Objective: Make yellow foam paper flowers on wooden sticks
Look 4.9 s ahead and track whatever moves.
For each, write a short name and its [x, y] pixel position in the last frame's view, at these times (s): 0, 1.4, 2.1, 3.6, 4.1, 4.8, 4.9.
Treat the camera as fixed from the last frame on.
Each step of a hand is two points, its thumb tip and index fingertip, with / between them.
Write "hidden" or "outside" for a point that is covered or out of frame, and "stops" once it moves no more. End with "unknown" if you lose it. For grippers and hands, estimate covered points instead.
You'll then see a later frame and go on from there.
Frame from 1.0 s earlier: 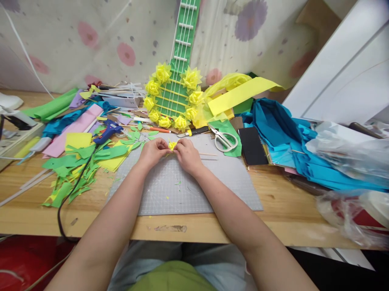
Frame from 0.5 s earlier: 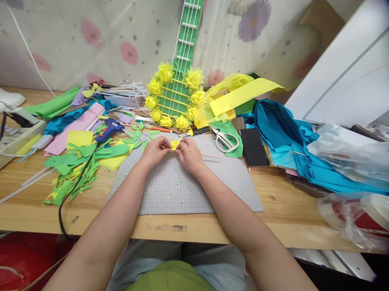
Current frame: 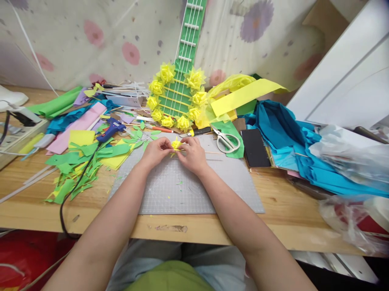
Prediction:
thin wooden skewer: [208, 153] [208, 154] [207, 156] [206, 165] stops
left hand: [176, 151]/[171, 149] [176, 148]/[173, 146] [175, 147]/[172, 146] [176, 146]/[174, 146] stops
right hand: [177, 151]/[177, 151] [180, 147]/[178, 148] [183, 148]/[180, 150] [183, 144]/[180, 146] stops

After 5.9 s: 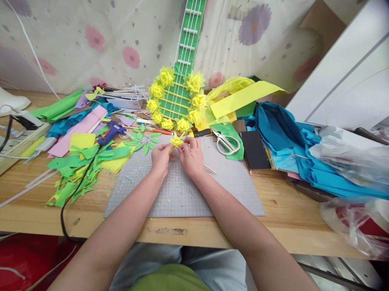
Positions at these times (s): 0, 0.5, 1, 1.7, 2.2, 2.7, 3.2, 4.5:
left hand: [174, 143]/[173, 145] [175, 143]/[175, 145] [177, 144]/[174, 147] [176, 146]/[173, 146] [168, 146]/[167, 147] [161, 144]/[164, 142] [164, 147]/[162, 139] [171, 150]/[166, 147]

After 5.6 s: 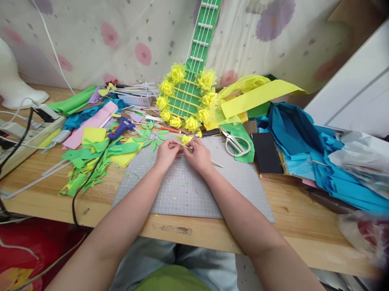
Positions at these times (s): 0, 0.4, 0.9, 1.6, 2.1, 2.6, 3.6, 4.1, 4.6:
left hand: [181, 146]/[178, 143] [180, 146]/[178, 142] [184, 148]/[183, 141] [179, 144]/[173, 144] [177, 144]/[170, 144] [177, 141]/[174, 141] [180, 141]/[175, 137] [176, 140]/[167, 136] [179, 146]/[172, 133]
right hand: [184, 148]/[184, 148] [187, 146]/[186, 147] [188, 146]/[186, 148] [183, 146]/[186, 145] [185, 148]/[187, 138] [190, 147]/[188, 146] stops

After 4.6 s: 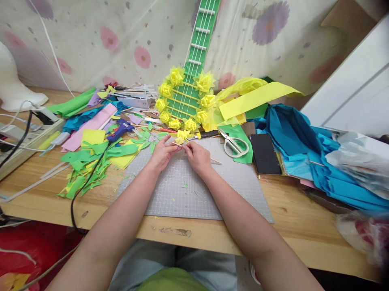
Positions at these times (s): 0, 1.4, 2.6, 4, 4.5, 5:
thin wooden skewer: [213, 161] [209, 165] [184, 150] [186, 146] [181, 149] [184, 148]
left hand: [178, 148]/[172, 135] [169, 138]/[158, 140] [172, 142]/[162, 140] [176, 142]/[164, 143] [173, 139]/[160, 142] [172, 142]/[163, 142]

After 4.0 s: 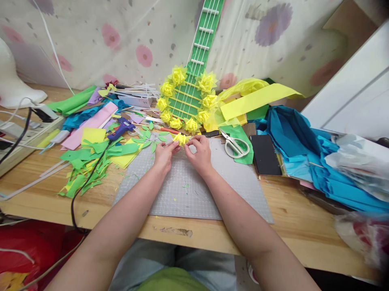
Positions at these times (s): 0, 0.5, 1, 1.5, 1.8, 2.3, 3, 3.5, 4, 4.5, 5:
small yellow paper flower: [181, 140] [177, 139] [178, 138] [177, 138] [177, 138] [176, 140] [177, 141] [176, 142] [175, 142] [174, 140] [169, 138]
thin wooden skewer: [188, 146] [183, 149] [185, 148] [184, 149] [184, 148] [183, 149] [183, 149] [182, 150] [181, 150] [181, 150] [191, 142]
left hand: [178, 142]/[166, 142] [174, 139]/[161, 141] [173, 142]/[164, 141] [172, 141]/[160, 141] [172, 140]/[161, 141] [171, 141]/[159, 141] [172, 142]/[162, 142] [171, 142]/[161, 143] [171, 141]/[160, 143] [169, 141]/[158, 142] [165, 139]/[156, 138]
right hand: [186, 145]/[187, 146] [182, 150]/[185, 150] [185, 149]/[185, 150] [183, 150]/[184, 150] [184, 148]/[185, 150] [184, 150]/[184, 152] [185, 149]/[184, 152] [183, 150]/[183, 153] [182, 151]/[183, 154] [181, 152]/[183, 154] [188, 145]/[190, 146]

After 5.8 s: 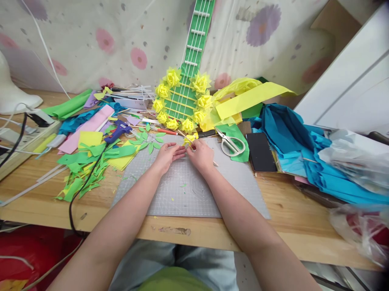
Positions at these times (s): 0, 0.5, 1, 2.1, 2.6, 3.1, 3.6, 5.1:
small yellow paper flower: [190, 139] [184, 142] [181, 143] [183, 142] stops

